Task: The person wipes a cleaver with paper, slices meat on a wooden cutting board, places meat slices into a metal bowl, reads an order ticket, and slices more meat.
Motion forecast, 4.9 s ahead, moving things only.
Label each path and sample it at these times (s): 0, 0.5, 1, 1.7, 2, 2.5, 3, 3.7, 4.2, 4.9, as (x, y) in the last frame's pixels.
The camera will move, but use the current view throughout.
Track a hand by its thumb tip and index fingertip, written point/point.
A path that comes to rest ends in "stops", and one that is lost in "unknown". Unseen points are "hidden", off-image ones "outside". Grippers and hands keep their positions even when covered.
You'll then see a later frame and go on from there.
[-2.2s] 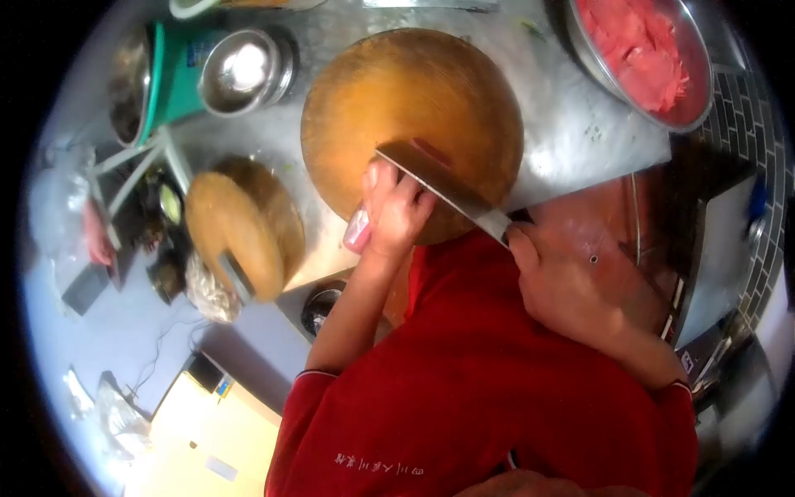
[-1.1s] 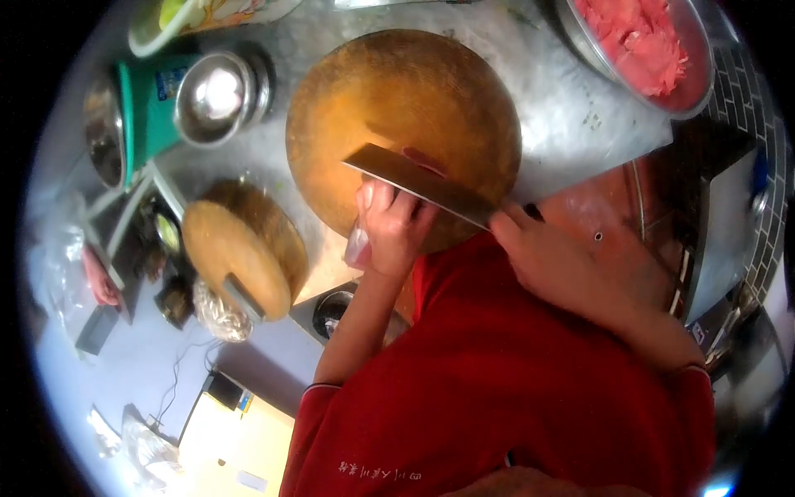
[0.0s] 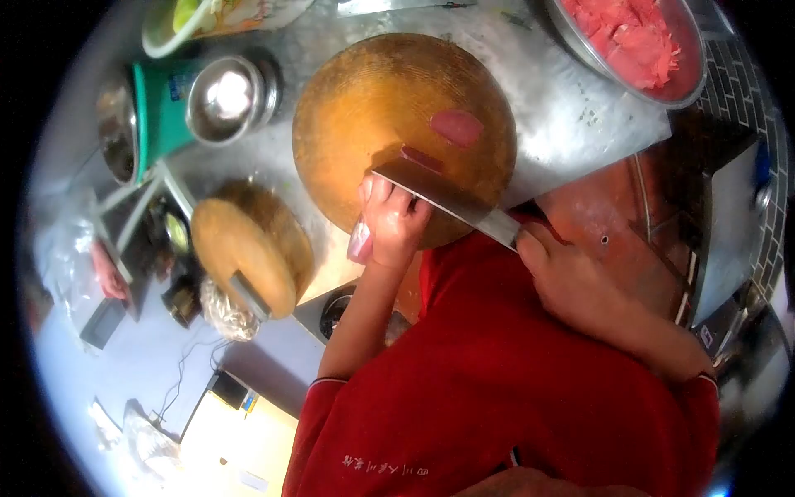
steel cleaver with wooden handle: (442, 198) (391, 157) (400, 133) (431, 187) (392, 154) (429, 192) (396, 160) (404, 171) (396, 148) (405, 172)
right hand: (533, 260)/(528, 245) (491, 213)/(480, 197) (478, 182)/(471, 167) (527, 252)/(513, 231) (486, 212)/(474, 195) (528, 262)/(519, 242) (491, 220)/(477, 202) (498, 230)/(489, 213) (477, 192)/(464, 172) (497, 229)/(484, 209)

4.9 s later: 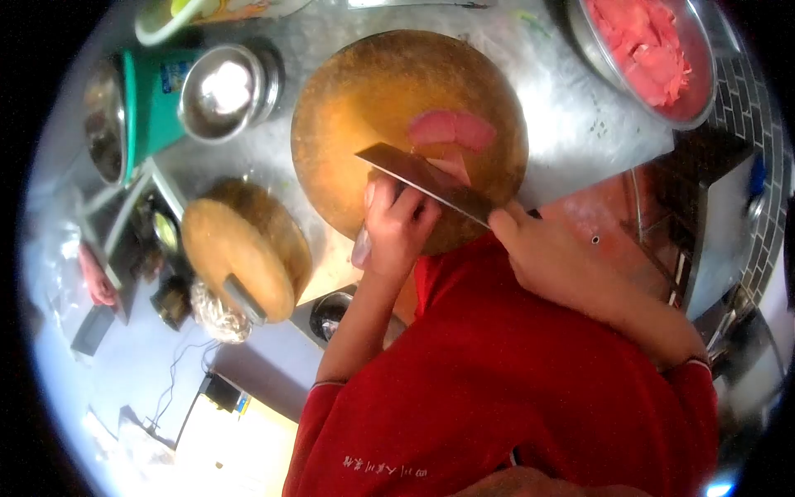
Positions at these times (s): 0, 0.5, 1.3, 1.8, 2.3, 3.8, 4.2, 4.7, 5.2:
steel cleaver with wooden handle: (425, 181) (402, 158) (435, 197) (414, 125) (541, 111) (558, 181) (469, 162) (510, 147) (513, 233)
left hand: (429, 199)/(424, 178) (428, 196)/(427, 180) (428, 197)/(425, 180) (424, 194)/(421, 184) (454, 130)/(440, 100) (409, 297)/(396, 274) (286, 342)/(279, 334) (279, 371)/(276, 368) (231, 418)/(232, 414)
right hand: (517, 244)/(505, 224) (492, 213)/(481, 193) (528, 256)/(515, 235) (497, 188)/(486, 162) (572, 198)/(567, 163) (585, 246)/(585, 225) (517, 215)/(515, 194) (489, 176)/(486, 156) (444, 222)/(446, 206)

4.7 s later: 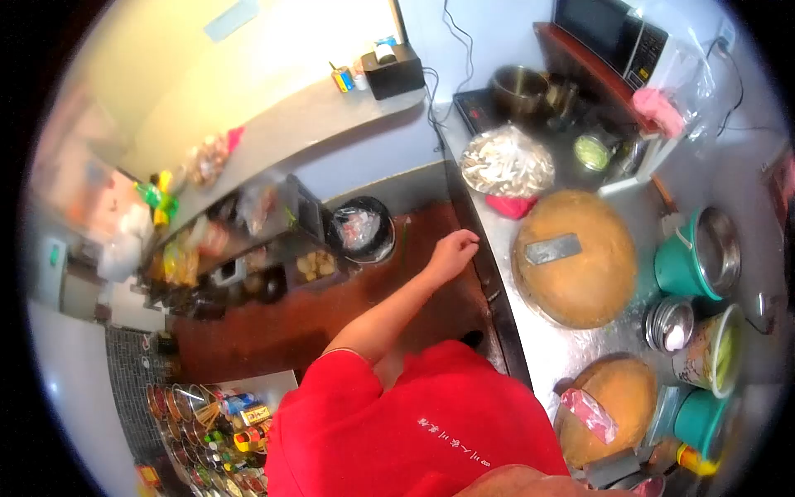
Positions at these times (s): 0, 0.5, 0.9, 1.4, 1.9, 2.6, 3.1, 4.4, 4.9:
steel cleaver with wooden handle: (614, 467) (592, 478) (565, 467) (577, 475) (607, 477) (599, 493) (617, 482) (621, 469) (620, 469)
white paper order ticket: (385, 52) (385, 52) (385, 52) (405, 36) (538, 104) (679, 233) (703, 264) (729, 351) (731, 348)
left hand: (475, 247)/(475, 240) (373, 74)/(372, 77) (378, 39)/(380, 42) (398, 26)/(402, 29) (519, 85)/(529, 84) (664, 226)/(679, 198) (692, 257)/(707, 236) (722, 350)/(740, 321) (721, 348)/(741, 316)
right hand: (596, 459)/(605, 457) (587, 444)/(596, 445) (568, 441)/(575, 445) (555, 462)/(561, 466) (571, 475)/(578, 480) (561, 487)/outside (581, 484)/(585, 489) (589, 472)/(595, 475) (588, 471)/(595, 476)

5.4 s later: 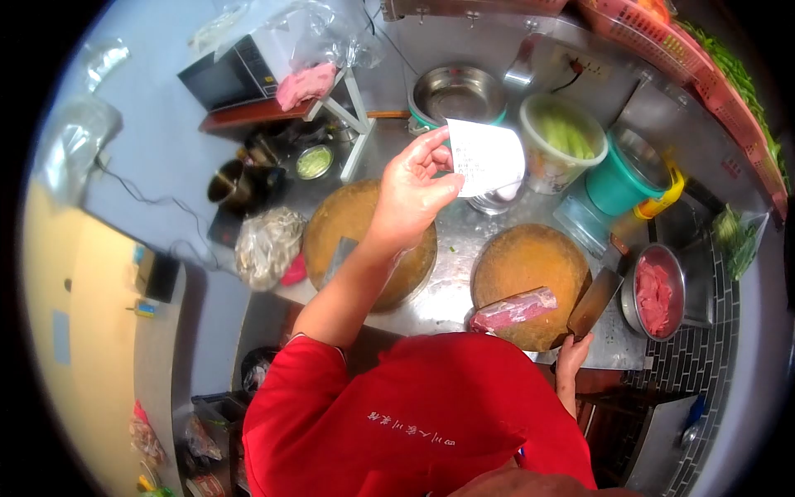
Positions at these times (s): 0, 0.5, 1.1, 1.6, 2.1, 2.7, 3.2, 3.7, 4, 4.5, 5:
white paper order ticket: (486, 158) (488, 159) (479, 161) (475, 162) (466, 161) (461, 161) (459, 164) (453, 165) (449, 166) (456, 185) (494, 265)
left hand: (463, 182)/(454, 129) (465, 182)/(456, 129) (458, 184)/(449, 133) (451, 187)/(440, 137) (446, 189)/(427, 130) (438, 191)/(421, 132) (433, 190)/(417, 134) (426, 192)/(412, 137) (423, 195)/(407, 138) (425, 197)/(424, 152) (471, 261)/(486, 245)

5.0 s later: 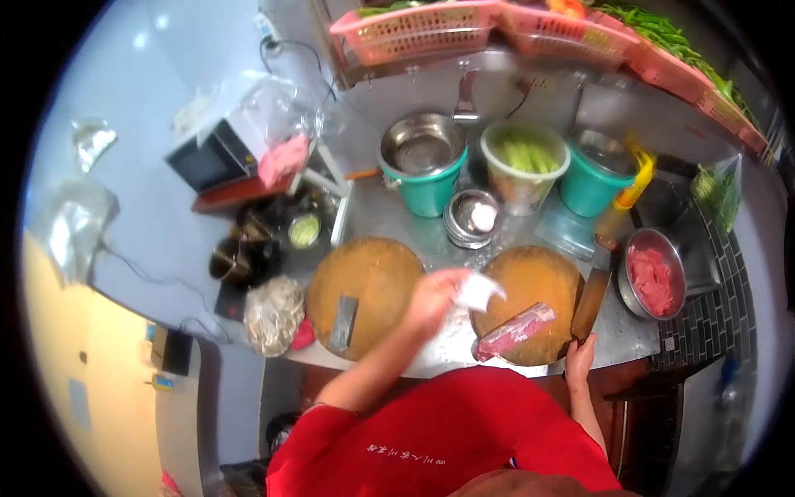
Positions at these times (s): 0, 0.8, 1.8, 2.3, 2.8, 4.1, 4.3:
steel cleaver with wooden handle: (590, 303) (551, 297) (541, 296) (541, 296) (541, 296) (571, 310) (558, 307)
long piece of raw meat: (515, 331) (515, 331) (515, 331) (515, 331) (515, 331) (502, 303) (519, 314)
white paper order ticket: (478, 292) (462, 250) (393, 93) (404, 94) hidden hidden hidden
left hand: (457, 294)/(468, 275) (449, 267)/(443, 237) (389, 300)/(389, 291) (371, 299)/(373, 293) unknown
right hand: (577, 341)/(586, 335) (550, 317)/(553, 308) (398, 92)/(398, 85) (406, 88)/(410, 82) unknown

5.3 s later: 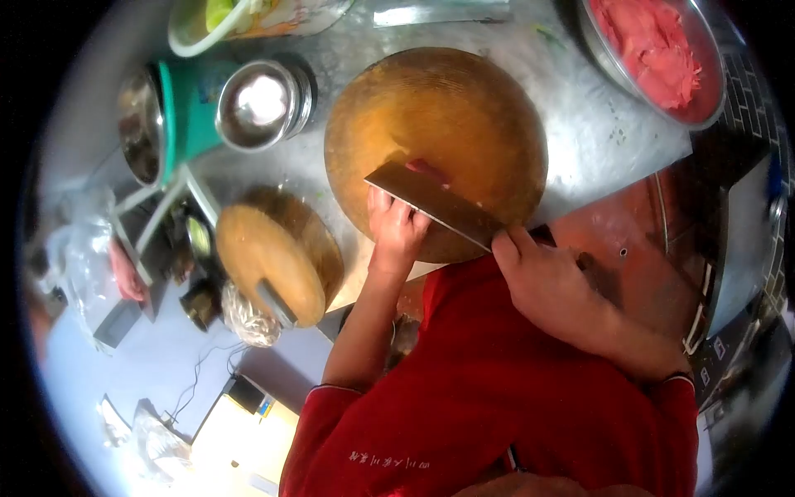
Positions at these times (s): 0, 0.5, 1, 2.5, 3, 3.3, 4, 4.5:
steel cleaver with wooden handle: (435, 204) (446, 204) (415, 186) (407, 168) (401, 150) (466, 185) (434, 146) (461, 178)
long piece of raw meat: (400, 214) (402, 213) (399, 217) (395, 229) (394, 234) stops
left hand: (432, 195)/(426, 178) (427, 198)/(424, 180) (427, 195)/(421, 174) (426, 205)/(419, 184) (425, 199)/(418, 186) (422, 203)/(414, 189) (426, 207)/(418, 194) (429, 209)/(420, 195)
right hand: (516, 266)/(514, 248) (513, 256)/(511, 242) (491, 238)/(488, 223) (470, 215)/(468, 200) (471, 204)/(466, 192) (518, 256)/(517, 240) (478, 210)/(474, 191) (506, 253)/(498, 235)

